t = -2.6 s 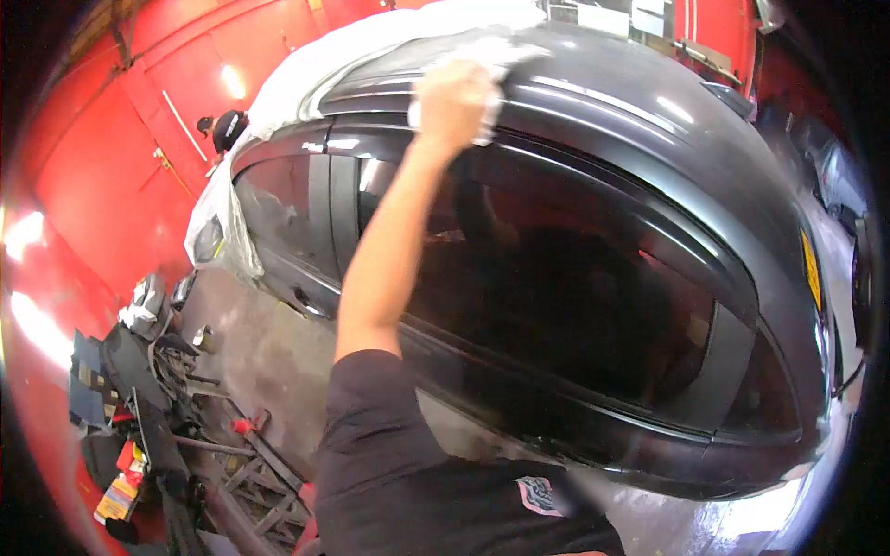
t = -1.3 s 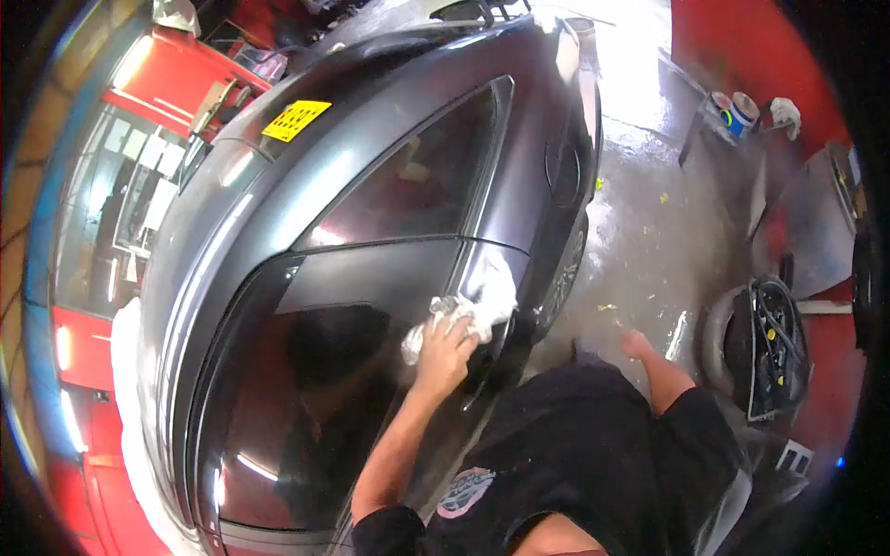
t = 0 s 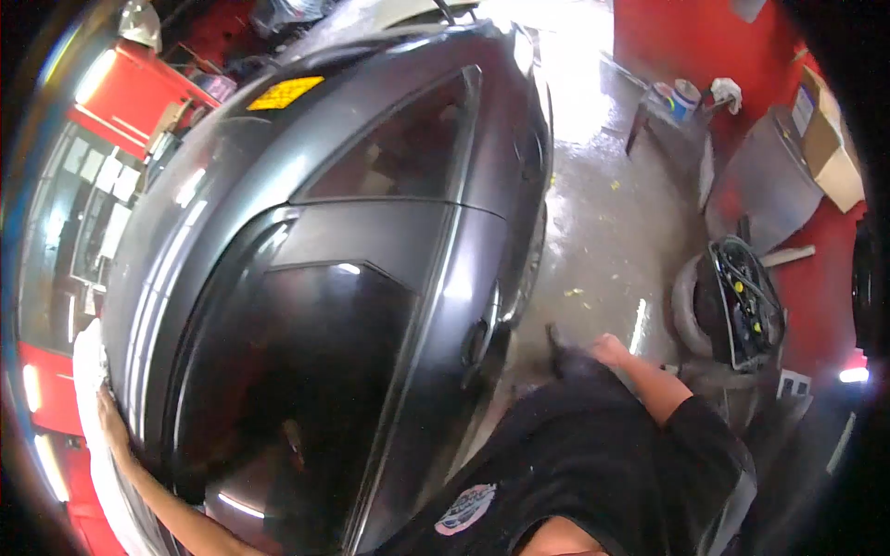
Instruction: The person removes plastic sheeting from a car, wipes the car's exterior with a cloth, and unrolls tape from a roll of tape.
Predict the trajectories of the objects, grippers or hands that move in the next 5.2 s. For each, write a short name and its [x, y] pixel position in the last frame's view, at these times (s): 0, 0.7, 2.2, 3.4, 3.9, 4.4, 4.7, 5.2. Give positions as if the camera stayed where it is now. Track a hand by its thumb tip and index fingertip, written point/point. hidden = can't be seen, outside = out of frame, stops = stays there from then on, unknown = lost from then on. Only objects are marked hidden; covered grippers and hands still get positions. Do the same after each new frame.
left hand: [101, 390]/[100, 384] [588, 310]/[584, 302] [672, 23]/[677, 18] [576, 185]/[578, 193] [530, 268]/[511, 255] [531, 281]/[509, 268] [540, 205]/[523, 201] [576, 186]/[576, 197]
right hand: [594, 351]/[593, 349] [641, 322]/[641, 328] [666, 157]/[665, 159] [651, 94]/[650, 98] [641, 96]/[639, 101] [641, 87]/[639, 92] [623, 86]/[619, 90] [623, 65]/[620, 69]

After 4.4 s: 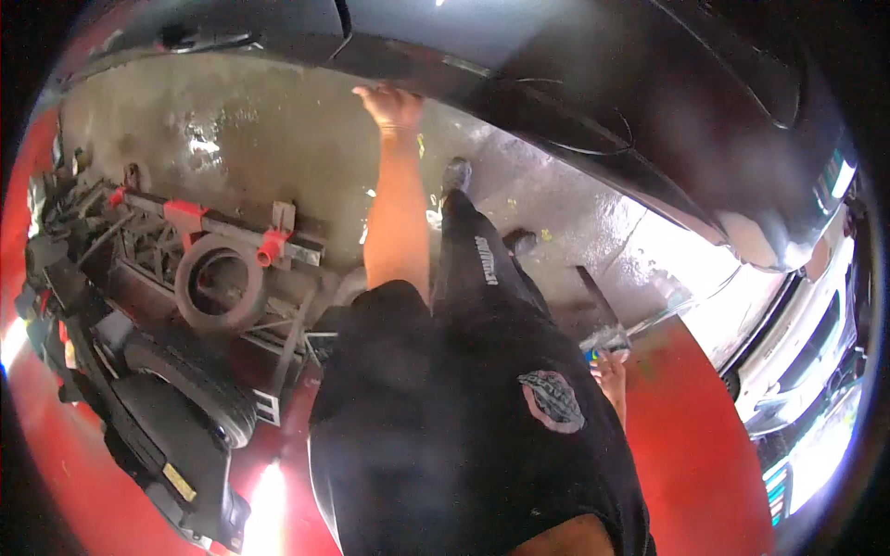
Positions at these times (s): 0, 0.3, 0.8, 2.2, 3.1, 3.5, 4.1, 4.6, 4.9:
left hand: [342, 86]/[382, 56] [469, 117]/[494, 94] [523, 186]/[512, 180] [488, 235]/[487, 231] [599, 288]/[594, 278] [610, 284]/[601, 272] [610, 267]/[603, 252] [605, 288]/[597, 273] [615, 315]/[607, 302]
right hand: [603, 361]/[602, 351] [617, 340]/[617, 328] [644, 355]/[643, 345] [577, 316]/[578, 304] [565, 303]/[565, 296] [620, 312]/[616, 306] [565, 351]/[562, 348] [608, 362]/[608, 363] [608, 356]/[610, 355]

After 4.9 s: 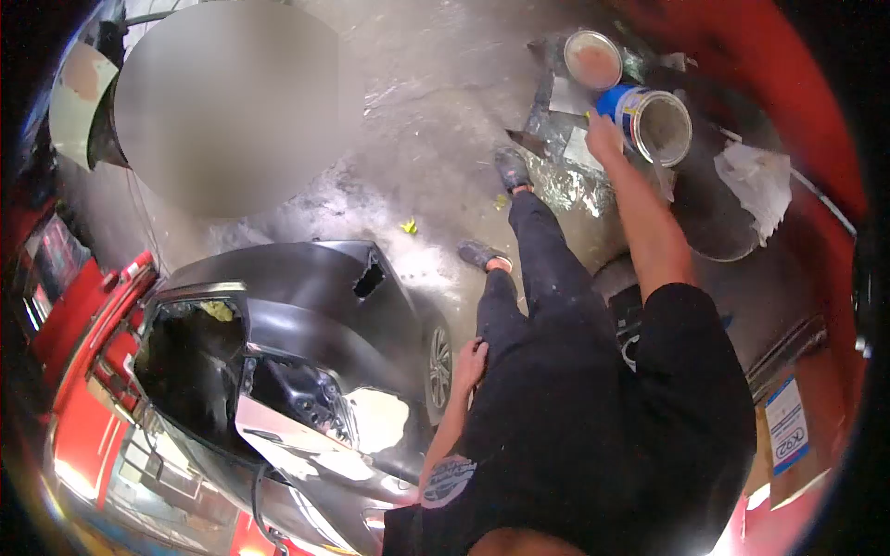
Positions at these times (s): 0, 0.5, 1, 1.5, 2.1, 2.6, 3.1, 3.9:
roll of neon yellow masking tape: [591, 115] [595, 135] [587, 154] [596, 161] [553, 184] [451, 231] [347, 301] [274, 329]
left hand: [483, 344]/[480, 340] [488, 308]/[488, 302] [519, 253]/[513, 233] [554, 157]/[564, 130] [564, 202]/[567, 197] [466, 297]/[466, 273] [315, 343]/[321, 330] [293, 388]/[294, 373]
right hand: [593, 130]/[593, 113] [603, 148]/[598, 135] [597, 165]/[590, 148] [604, 174]/[603, 162] [574, 210]/[573, 191] [498, 278]/[474, 256] [369, 346]/[354, 341] [268, 361]/[282, 352]

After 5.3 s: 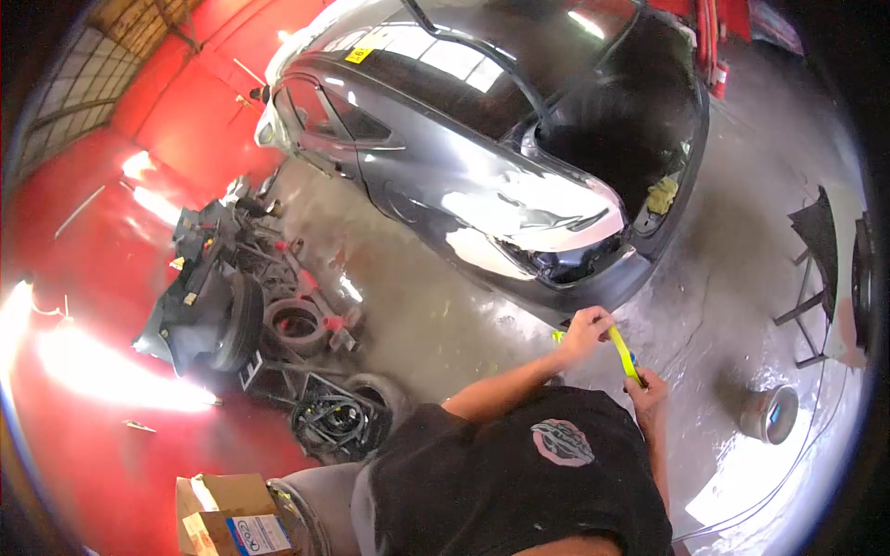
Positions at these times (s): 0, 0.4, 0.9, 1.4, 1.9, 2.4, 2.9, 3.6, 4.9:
roll of neon yellow masking tape: [630, 367] [602, 377] [541, 356] [475, 325] [437, 274] [432, 277] [452, 306] [512, 260] [489, 293]
left hand: [612, 319]/[611, 326] [573, 355]/[572, 363] [546, 357]/[555, 366] [485, 334]/[489, 334] [427, 296]/[441, 281] [422, 295]/[419, 284] [435, 311]/[442, 278] [470, 282]/[474, 276] [454, 288]/[454, 288]
right hand: [631, 378]/[631, 378] [605, 379]/[606, 381] [549, 370]/[550, 360] [580, 424]/[584, 422] [455, 279]/[456, 264] [444, 289]/[444, 271] [466, 286]/[456, 265] [522, 271]/[519, 259] [494, 302]/[491, 288]

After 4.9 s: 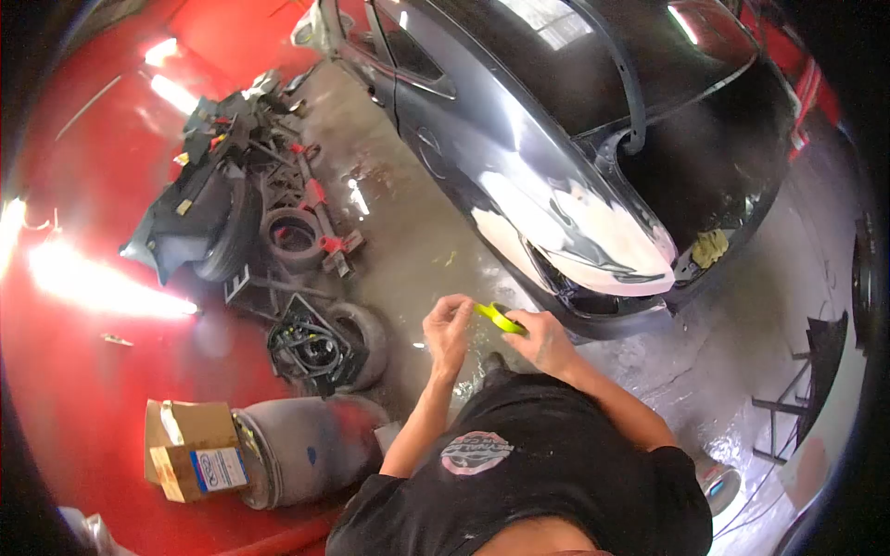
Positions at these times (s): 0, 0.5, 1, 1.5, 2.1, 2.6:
roll of neon yellow masking tape: [505, 322] [419, 289] [418, 271] [397, 230] [387, 227] [388, 232]
left hand: [467, 301]/[467, 300] [344, 241]/[346, 241] [318, 187]/[322, 191] [327, 158]/[331, 163] [309, 146]/[312, 149] [304, 139]/[307, 142]
right hand: [508, 337]/[509, 318] [421, 306]/[425, 288] [413, 288]/[418, 268] [393, 243]/[397, 223] [370, 241]/[379, 228] [368, 238]/[379, 222]

